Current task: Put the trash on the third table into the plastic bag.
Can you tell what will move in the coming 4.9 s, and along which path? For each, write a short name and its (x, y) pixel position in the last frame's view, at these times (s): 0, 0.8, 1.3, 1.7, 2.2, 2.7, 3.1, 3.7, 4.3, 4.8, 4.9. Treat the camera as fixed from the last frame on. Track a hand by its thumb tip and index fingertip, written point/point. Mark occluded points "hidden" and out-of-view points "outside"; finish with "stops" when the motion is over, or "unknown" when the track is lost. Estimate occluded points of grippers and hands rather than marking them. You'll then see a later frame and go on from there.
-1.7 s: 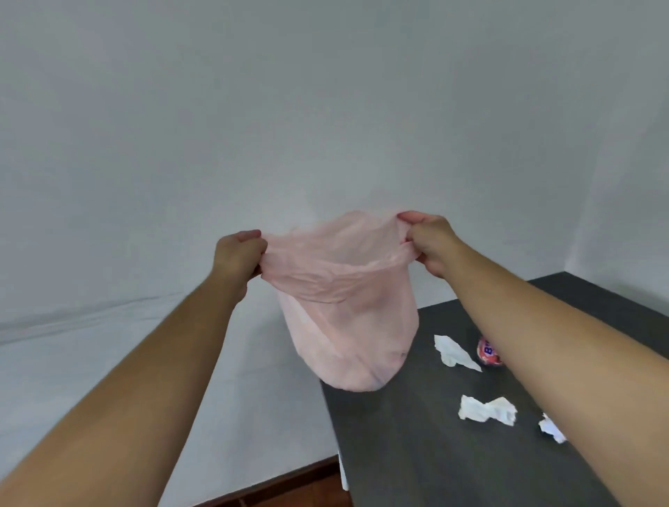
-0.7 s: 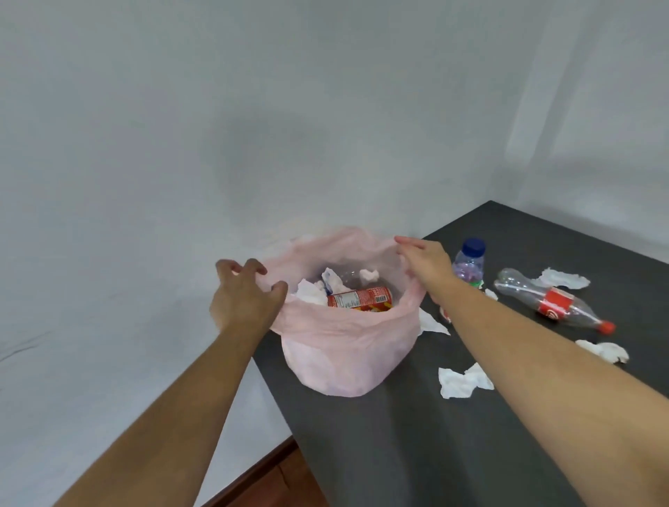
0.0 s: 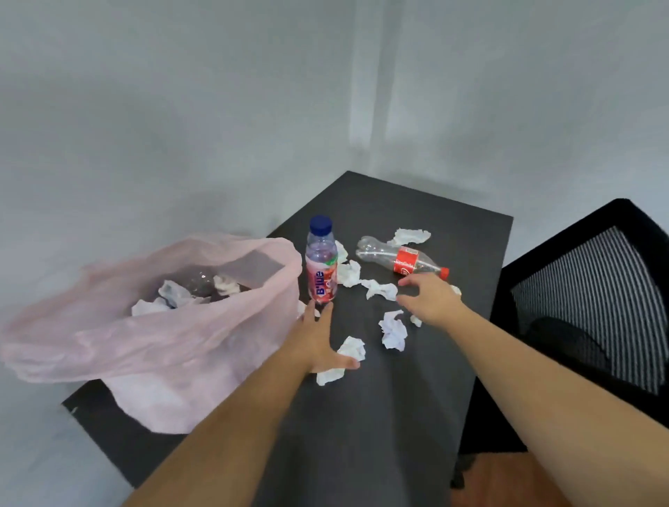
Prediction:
blue-capped bottle with pink label: (321, 261) (321, 261) (321, 261) (321, 261) (321, 261) (321, 261) (321, 261) (321, 261) (321, 261) (330, 267) (333, 266)
crumpled white tissue: (305, 310) (336, 319) (139, 280) hidden hidden hidden hidden hidden hidden hidden hidden
crumpled white tissue: (343, 359) (355, 326) (168, 268) hidden hidden hidden hidden hidden hidden hidden hidden
crumpled white tissue: (393, 330) (379, 278) (221, 230) hidden hidden hidden hidden hidden hidden hidden hidden
crumpled white tissue: (380, 290) (380, 290) (380, 290) (380, 290) (380, 290) (379, 303) (371, 246) (203, 298) hidden hidden hidden
crumpled white tissue: (349, 274) (349, 274) (349, 274) (349, 274) (349, 274) (366, 286) (351, 236) (172, 290) hidden hidden hidden
crumpled white tissue: (455, 291) (455, 291) (441, 298) (431, 303) (417, 310) (412, 332) (370, 245) (222, 278) hidden hidden hidden
left hand: (358, 362)/(330, 298) (337, 322)/(333, 314) (134, 287)/(125, 279) (196, 227)/(201, 204) (394, 290)/(379, 253) (371, 300)/(380, 301) (346, 223)/(357, 221) (143, 290)/(146, 275) (321, 213)/(304, 180) (334, 240)/(332, 225) (334, 245)/(335, 230)
right hand: (398, 297)/(398, 284) (386, 277)/(379, 278) (225, 233)/(209, 223) (301, 180)/(286, 186) (430, 290)/(428, 294) (428, 314)/(426, 316) (383, 227)/(374, 231) (196, 261)/(200, 242) (383, 185)/(382, 189) (402, 291)/(411, 261) (399, 289)/(408, 260)

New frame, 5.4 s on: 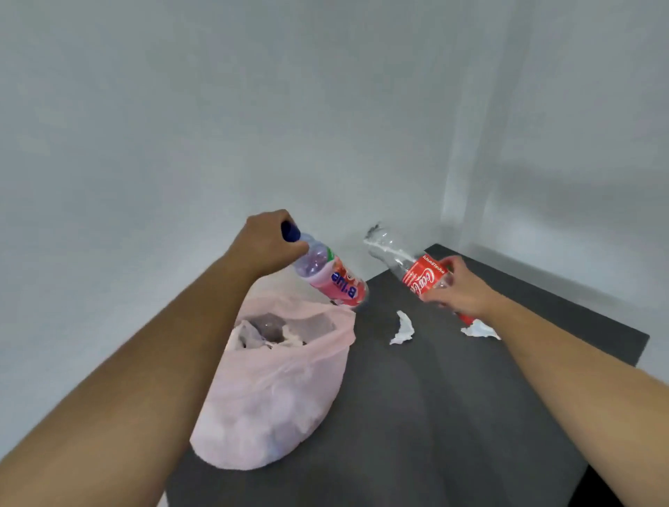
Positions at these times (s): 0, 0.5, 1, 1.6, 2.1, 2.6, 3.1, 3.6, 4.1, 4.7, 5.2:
pink plastic bag: (272, 382) (272, 382) (272, 382) (272, 382) (267, 376) (267, 368) (271, 365) (271, 365) (271, 365) (271, 365) (275, 379)
blue-capped bottle with pink label: (327, 270) (183, 325) (217, 338) (225, 365) stops
clear Coca-Cola bottle: (416, 270) (269, 268) (254, 318) (261, 352) stops
curved white tissue: (402, 328) (402, 328) (402, 328) (402, 328) (402, 328) (402, 328) (402, 328) (402, 328) (409, 376) (237, 315) (208, 362)
long white tissue: (480, 330) (480, 330) (480, 330) (480, 330) (480, 330) (480, 330) (480, 330) (480, 330) (462, 367) (296, 284) (281, 330)
left hand: (301, 243)/(296, 234) (159, 299)/(153, 289) (211, 367)/(197, 339) (204, 383)/(193, 360) (147, 351)/(178, 344) (178, 341)/(167, 297) (306, 278)/(289, 244) (411, 335)/(417, 312) (403, 372)/(405, 376) (230, 297)/(242, 294) (202, 371)/(179, 346)
right hand: (419, 303)/(434, 265) (273, 277)/(284, 254) (255, 333)/(264, 286) (293, 353)/(304, 330) (339, 309)/(332, 295) (332, 290)/(321, 256) (391, 275)/(388, 259) (479, 335)/(474, 312) (469, 372)/(463, 374) (307, 274)/(300, 279) (318, 335)/(316, 325)

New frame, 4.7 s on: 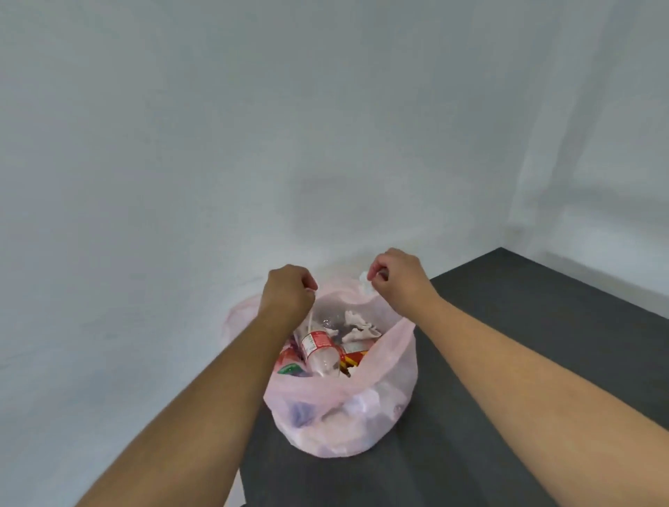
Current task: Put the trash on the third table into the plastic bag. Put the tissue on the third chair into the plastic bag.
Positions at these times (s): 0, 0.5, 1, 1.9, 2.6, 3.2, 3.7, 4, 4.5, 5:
pink plastic bag: (334, 376) (335, 374) (382, 338) (459, 334) stops
curved white tissue: (310, 308) (278, 351) hidden hidden hidden hidden hidden hidden hidden hidden
long white tissue: (367, 283) (346, 327) hidden hidden hidden hidden hidden hidden hidden hidden
left hand: (305, 291)/(315, 289) (274, 358)/(253, 333) (331, 319)/(308, 274) (577, 404)/(571, 347) outside unknown
right hand: (379, 274)/(370, 278) (382, 335)/(379, 325) (470, 286)/(455, 265) outside outside unknown

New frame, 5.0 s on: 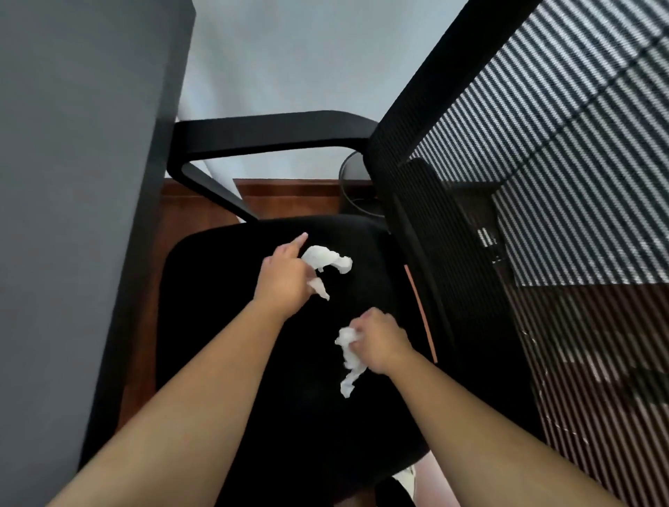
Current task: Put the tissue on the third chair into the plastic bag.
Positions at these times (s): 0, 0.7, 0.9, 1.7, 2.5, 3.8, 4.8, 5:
black mesh office chair: (418, 282) (418, 282) (418, 282) (418, 282) (418, 282) (371, 243) (230, 350) (224, 379)
crumpled white tissue: (327, 259) (290, 269) (173, 212) hidden hidden hidden hidden hidden
small white tissue: (319, 287) (289, 287) (134, 277) hidden hidden hidden hidden hidden
crumpled white tissue: (348, 340) (358, 310) (341, 224) hidden hidden hidden hidden hidden
twisted white tissue: (352, 374) (353, 332) (325, 251) hidden hidden hidden hidden hidden
left hand: (316, 285)/(317, 277) (281, 282)/(273, 278) (131, 220)/(180, 214) unknown
right hand: (359, 340)/(353, 344) (367, 306)/(353, 307) (349, 223)/(342, 225) unknown

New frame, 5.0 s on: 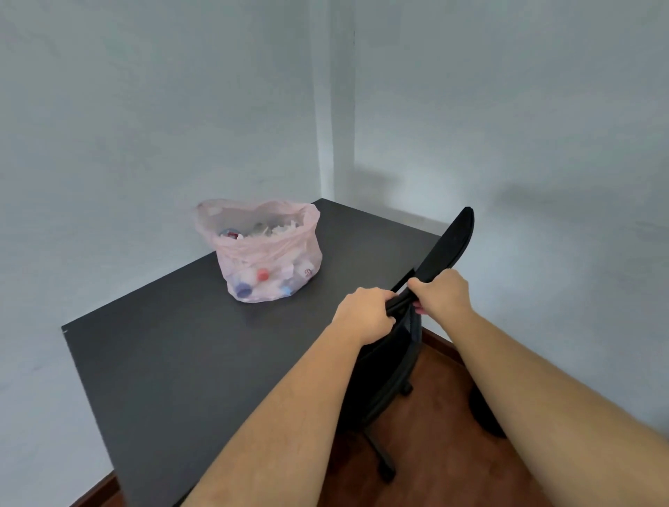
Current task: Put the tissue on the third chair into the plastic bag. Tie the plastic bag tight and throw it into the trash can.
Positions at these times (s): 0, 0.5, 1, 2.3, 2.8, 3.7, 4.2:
pink plastic bag: (263, 252) (263, 252) (263, 252) (235, 288) (239, 281) (243, 294) (242, 307)
black mesh office chair: (402, 326) (383, 277) stops
left hand: (391, 315)/(402, 301) (365, 276)/(356, 285) (210, 224)/(188, 232) (50, 280)/(59, 271) (65, 250)/(62, 234) (142, 226)/(162, 234) (193, 247)/(193, 240)
right hand: (412, 281)/(416, 295) (399, 249)/(429, 212) (303, 210)/(328, 205) (311, 185)/(309, 180) (297, 146)/(302, 139) (185, 296)/(200, 264) (224, 280)/(224, 288)

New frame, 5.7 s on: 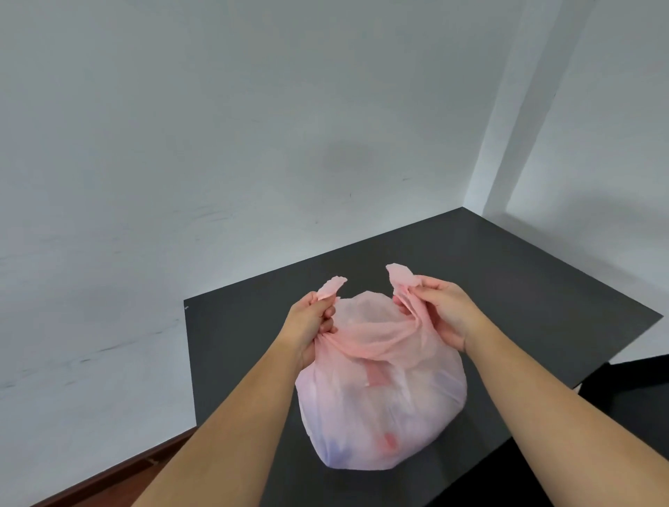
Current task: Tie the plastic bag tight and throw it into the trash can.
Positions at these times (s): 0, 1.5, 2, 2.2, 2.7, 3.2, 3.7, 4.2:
pink plastic bag: (378, 382) (384, 397) (388, 394) (390, 393) (387, 382) (385, 368) (424, 371) (446, 388)
left hand: (336, 295)/(331, 300) (347, 289)/(367, 302) (379, 318)/(389, 298) (381, 313)/(389, 303) (336, 318)/(342, 329) (338, 285)/(346, 291) (416, 234)/(397, 236) (413, 288)/(406, 308)
right hand: (408, 289)/(395, 284) (392, 334)/(384, 330) (411, 311)/(396, 301) (395, 306)/(391, 293) (443, 303)/(440, 304) (429, 282)/(429, 286) (409, 264)/(415, 269) (452, 244)/(450, 252)

